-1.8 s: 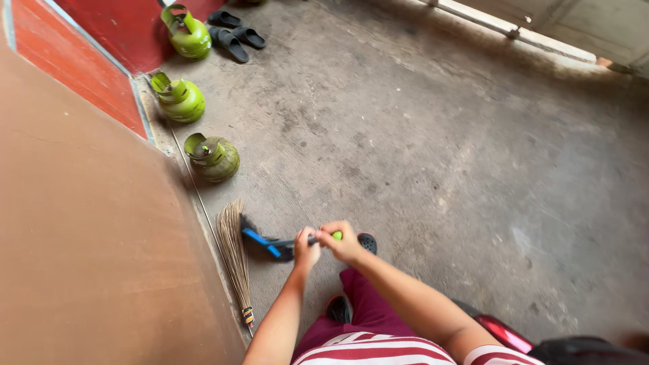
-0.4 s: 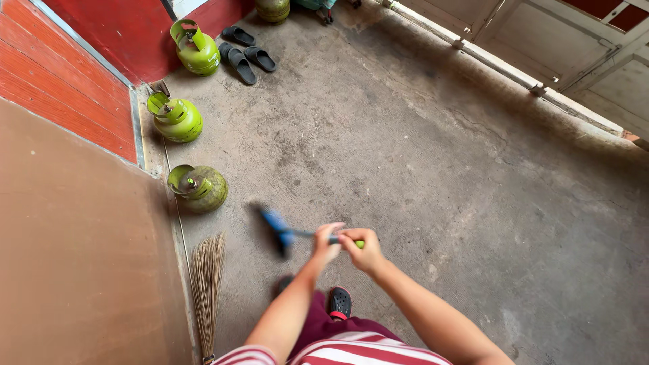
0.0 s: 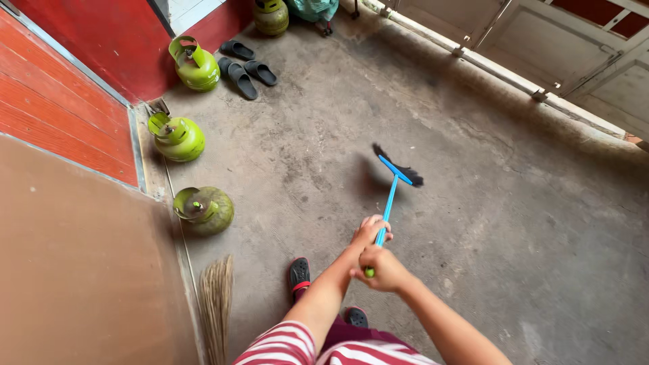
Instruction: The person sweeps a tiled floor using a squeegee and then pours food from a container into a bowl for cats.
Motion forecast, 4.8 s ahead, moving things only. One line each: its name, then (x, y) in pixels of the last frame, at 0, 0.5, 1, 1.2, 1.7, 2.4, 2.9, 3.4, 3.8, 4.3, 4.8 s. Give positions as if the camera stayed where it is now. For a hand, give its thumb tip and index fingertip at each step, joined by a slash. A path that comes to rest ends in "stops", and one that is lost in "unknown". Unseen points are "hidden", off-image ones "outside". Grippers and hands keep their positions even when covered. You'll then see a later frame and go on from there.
blue broom with black bristles: (390, 198) (234, 179) (320, 140) (319, 130) (220, 145) (277, 45) (234, 64) (246, 15) (243, 69) (321, 28) (318, 62)
left hand: (386, 227)/(385, 224) (274, 191)/(269, 190) (328, 172)/(326, 167) (321, 159)/(318, 157) (261, 151)/(262, 150) (314, 60)/(310, 58) (274, 87)/(274, 85) (283, 35)/(280, 37) (279, 90)/(282, 88) (331, 76)/(327, 76) (340, 96)/(341, 94)
right hand: (353, 274)/(371, 273) (270, 190)/(274, 197) (280, 173)/(289, 179) (270, 158)/(281, 162) (259, 137)/(261, 148) (298, 30)/(307, 42) (263, 54)/(264, 62) (260, 7)/(267, 20) (261, 44)/(264, 57) (285, 43)/(300, 49) (327, 49)/(325, 56)

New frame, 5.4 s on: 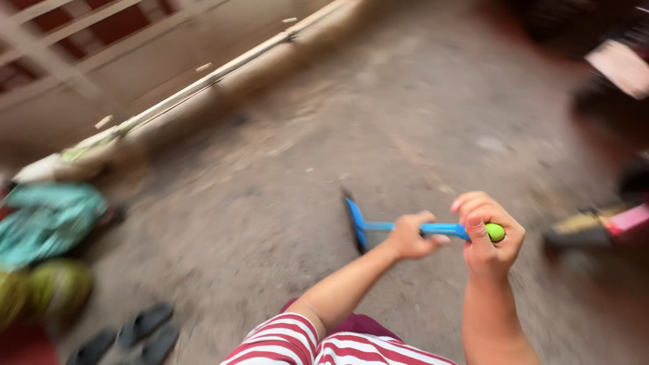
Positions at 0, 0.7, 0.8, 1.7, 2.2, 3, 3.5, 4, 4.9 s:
blue broom with black bristles: (382, 226) (403, 214) (368, 194) (464, 232) (354, 135) (509, 194) (479, 155) (549, 182) (543, 115)
left hand: (442, 240)/(430, 229) (426, 240)/(426, 238) (393, 220)/(394, 218) (443, 260)/(443, 255) (376, 181)/(382, 171) (514, 225)/(513, 222) (513, 202)/(508, 192) (527, 205)/(523, 203) (568, 154)/(569, 152)
right hand: (466, 216)/(464, 231) (439, 230)/(440, 241) (422, 216)/(418, 225) (435, 220)/(433, 232) (402, 188)/(394, 190) (527, 217)/(518, 223) (565, 206)/(558, 206) (518, 172)/(522, 183) (609, 116)/(600, 118)

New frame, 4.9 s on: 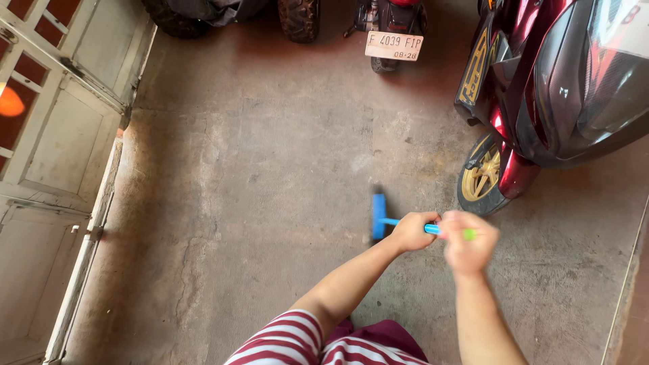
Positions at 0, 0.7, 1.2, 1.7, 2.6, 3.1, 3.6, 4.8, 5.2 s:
blue broom with black bristles: (392, 222) (225, 228) (393, 149) (361, 106) (381, 57) (242, 72) (260, 19) (127, 61) (234, 133)
left hand: (441, 232)/(439, 223) (278, 240)/(277, 237) (434, 164)/(430, 158) (380, 125)/(376, 125) (400, 82)/(398, 80) (273, 72)/(270, 73) (295, 19)/(294, 20) (148, 49)/(150, 56) (202, 122)/(205, 124)
right hand: (450, 220)/(444, 222) (290, 246)/(291, 252) (423, 140)/(426, 146) (372, 117)/(376, 123) (384, 58)/(386, 61) (270, 54)/(270, 61) outside outside (181, 98)/(190, 94)

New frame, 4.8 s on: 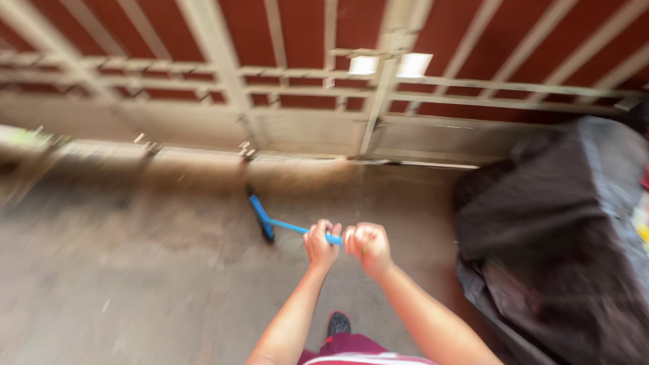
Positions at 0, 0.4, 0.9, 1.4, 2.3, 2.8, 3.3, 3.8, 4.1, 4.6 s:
blue broom with black bristles: (289, 226) (216, 350) (258, 222) (129, 339) (107, 247) (76, 258) (107, 139) (58, 178) (40, 134) (28, 152)
left hand: (340, 227)/(332, 230) (263, 288)/(261, 292) (286, 240)/(282, 240) (188, 294)/(189, 296) (162, 256)/(152, 260) (129, 226)/(117, 216) (148, 154)/(142, 154) (107, 166)/(106, 165) (84, 153)/(80, 152) (83, 142)/(81, 135)
right hand: (359, 236)/(362, 249) (263, 280)/(272, 288) (262, 276)/(273, 277) (151, 298)/(169, 303) (98, 315)/(122, 301) (99, 209)/(116, 217) (90, 161)/(110, 159) (67, 153)/(84, 161) (29, 169)/(39, 171) (17, 118)/(29, 126)

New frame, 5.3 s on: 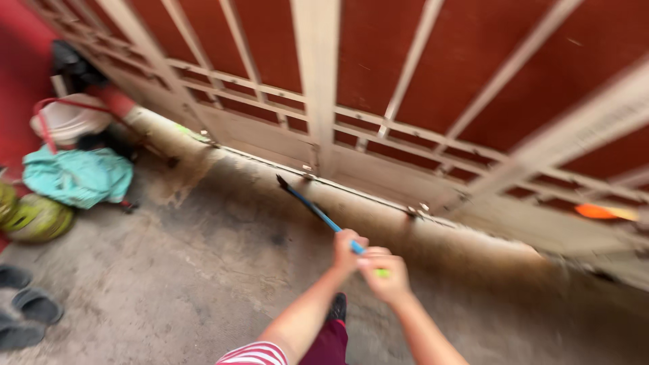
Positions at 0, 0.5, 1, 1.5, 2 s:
blue broom with black bristles: (323, 216) outside (415, 263) outside (518, 316)
left hand: (370, 250)/(356, 240) outside (449, 319)/(432, 310) outside outside
right hand: (361, 263)/(362, 267) outside (482, 338)/(470, 335) outside outside

